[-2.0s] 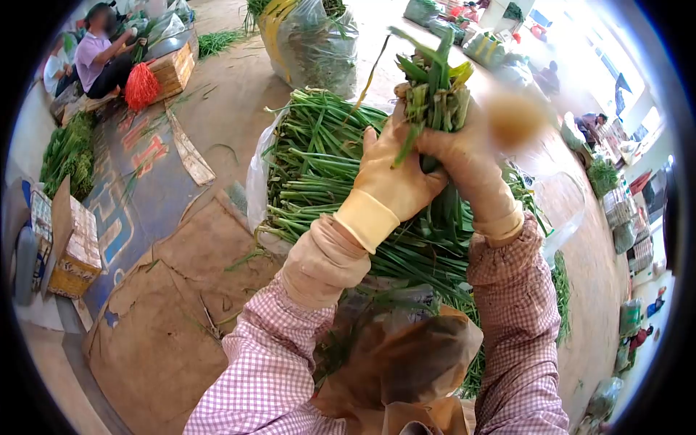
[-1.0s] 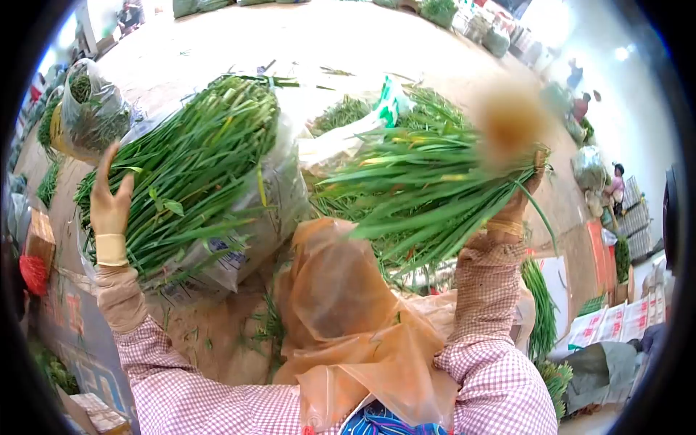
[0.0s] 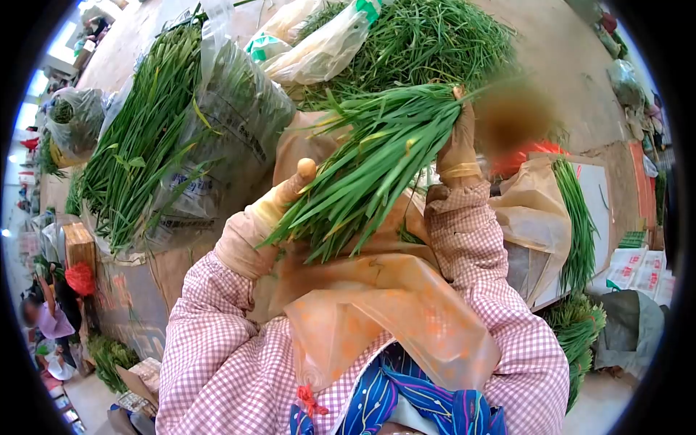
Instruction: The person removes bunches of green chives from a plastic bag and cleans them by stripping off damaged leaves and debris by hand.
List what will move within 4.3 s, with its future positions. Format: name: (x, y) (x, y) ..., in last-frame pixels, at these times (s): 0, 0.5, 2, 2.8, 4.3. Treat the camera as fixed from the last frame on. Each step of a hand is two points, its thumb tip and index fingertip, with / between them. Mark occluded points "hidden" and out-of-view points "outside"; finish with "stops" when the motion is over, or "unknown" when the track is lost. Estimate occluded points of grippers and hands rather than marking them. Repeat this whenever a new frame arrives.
bunch of green chives: (375, 158) (386, 158) (411, 21) (316, 150) (322, 179)
left hand: (303, 150)/(350, 145) (366, 184)/(387, 186) (393, 25)/(384, 24) (266, 209)/(263, 160) (259, 241)/(255, 182)
right hand: (456, 89)/(442, 85) (451, 83)/(441, 79) (420, 90)/(353, 83) (430, 75)/(426, 81) (426, 81)/(422, 84)

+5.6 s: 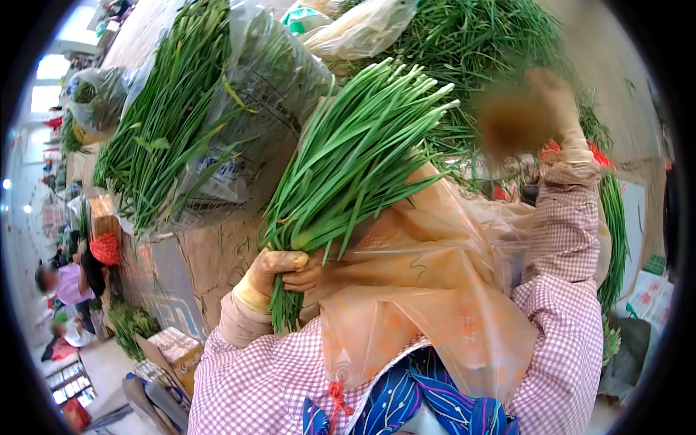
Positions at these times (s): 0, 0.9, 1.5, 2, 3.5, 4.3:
bunch of green chives: (343, 169) (319, 193) (337, 181) (324, 189) (342, 193) (355, 172)
left hand: (293, 261)/(325, 240) (290, 269)/(323, 243) (291, 260)/(314, 232) (302, 262)/(325, 244) (309, 275)/(330, 221) (291, 255)/(315, 239)
right hand: (524, 85)/(522, 75) (345, 218)/(341, 199) (541, 20)/(514, 7) (346, 215)/(340, 195) (366, 155)/(360, 140) (437, 127)/(432, 110)

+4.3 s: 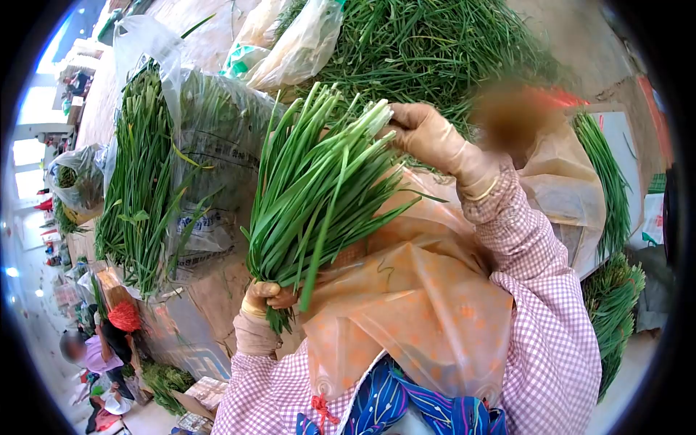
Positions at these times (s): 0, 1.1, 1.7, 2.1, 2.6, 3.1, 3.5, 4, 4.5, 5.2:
bunch of green chives: (315, 196) (309, 195) (311, 191) (311, 194) (312, 196) (314, 194) (304, 203) (301, 205) (301, 204) (312, 197)
left hand: (276, 287)/(296, 267) (277, 288)/(298, 275) (280, 287)/(302, 275) stops
right hand: (366, 133)/(362, 116) (382, 88)/(386, 84) (349, 109)/(355, 98) (361, 107)/(372, 95) outside (381, 119)/(372, 90) (429, 53)/(421, 59) (413, 68)/(406, 66) (426, 162)/(428, 157) (390, 153)/(389, 148)

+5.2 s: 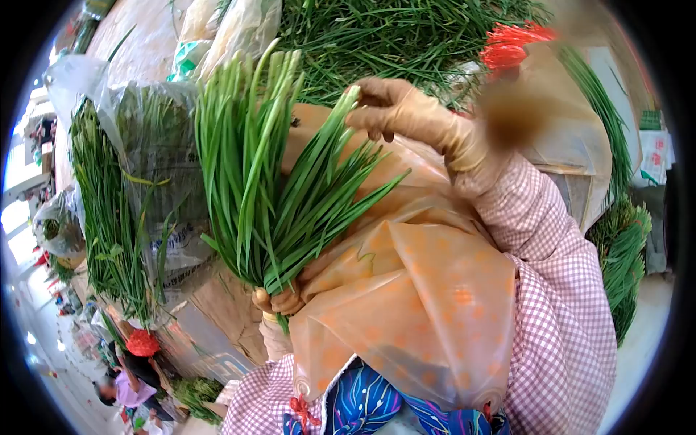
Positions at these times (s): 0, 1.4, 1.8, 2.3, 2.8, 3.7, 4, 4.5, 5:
bunch of green chives: (277, 185) (253, 201) (252, 195) (265, 189) (266, 189) (287, 181) (286, 178) (297, 145) (305, 191)
left hand: (263, 293)/(289, 273) (255, 288)/(285, 259) (253, 286)/(284, 265) (279, 288)/(269, 258) (273, 288)/(267, 259) (251, 291)/(254, 264) (221, 264)/(234, 230) (206, 252)/(247, 197) (246, 280)/(273, 244)
right hand: (347, 118)/(346, 113) (321, 88)/(320, 83) (380, 135)/(381, 121) (374, 85)/(370, 68) outside (336, 82)/(330, 88) (412, 70)/(402, 72) (391, 67)/(385, 70) (267, 106)/(268, 105)

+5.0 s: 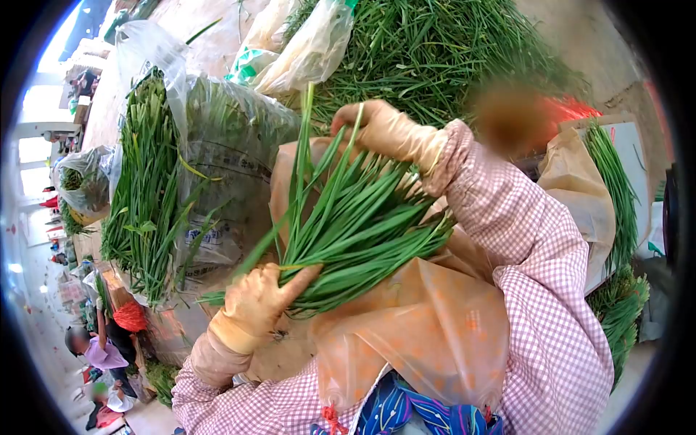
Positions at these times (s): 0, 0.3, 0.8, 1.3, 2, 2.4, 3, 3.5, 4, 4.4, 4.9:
bunch of green chives: (353, 223) (356, 220) (339, 213) (350, 212) (348, 221) (353, 220) (358, 219) (354, 220) (351, 221) (352, 217) (342, 216)
left hand: (281, 289)/(316, 263) (289, 287)/(298, 247) (298, 288)/(282, 249) (316, 289)/(294, 250) (343, 293)/(291, 252) (343, 293)/(292, 252) (341, 294)/(292, 254) (342, 296)/(291, 254) (339, 287)/(294, 252) (337, 289)/(292, 251) (328, 285)/(287, 253)
right hand: (336, 140)/(335, 138) (456, 76)/(451, 78) (310, 268)/(312, 246) (534, 66)/(527, 58) (427, 208)/(427, 194) (454, 203)/(456, 197) (495, 161)/(490, 161) (416, 187)/(418, 189) (400, 217)/(408, 215) (485, 146)/(489, 142) (379, 280)/(384, 270)

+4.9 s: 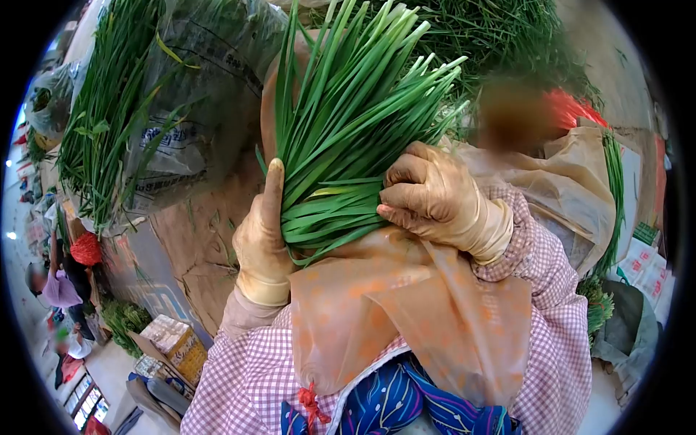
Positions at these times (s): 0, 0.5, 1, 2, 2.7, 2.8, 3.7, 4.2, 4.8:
left hand: (311, 212)/(269, 159) (314, 217)/(271, 159) (315, 223)/(274, 164) (325, 219)/(277, 158) (316, 222)/(276, 158) (319, 225)/(277, 159) (305, 217)/(275, 156) (294, 218)/(274, 162) (269, 196)/(262, 125)
right hand: (384, 213)/(393, 201) (332, 198)/(339, 175) (447, 109)/(438, 116) (496, 51)/(497, 36) (505, 34)/(508, 24) (461, 44)/(457, 26) (470, 5)/outside outside (520, 16)/(510, 24)

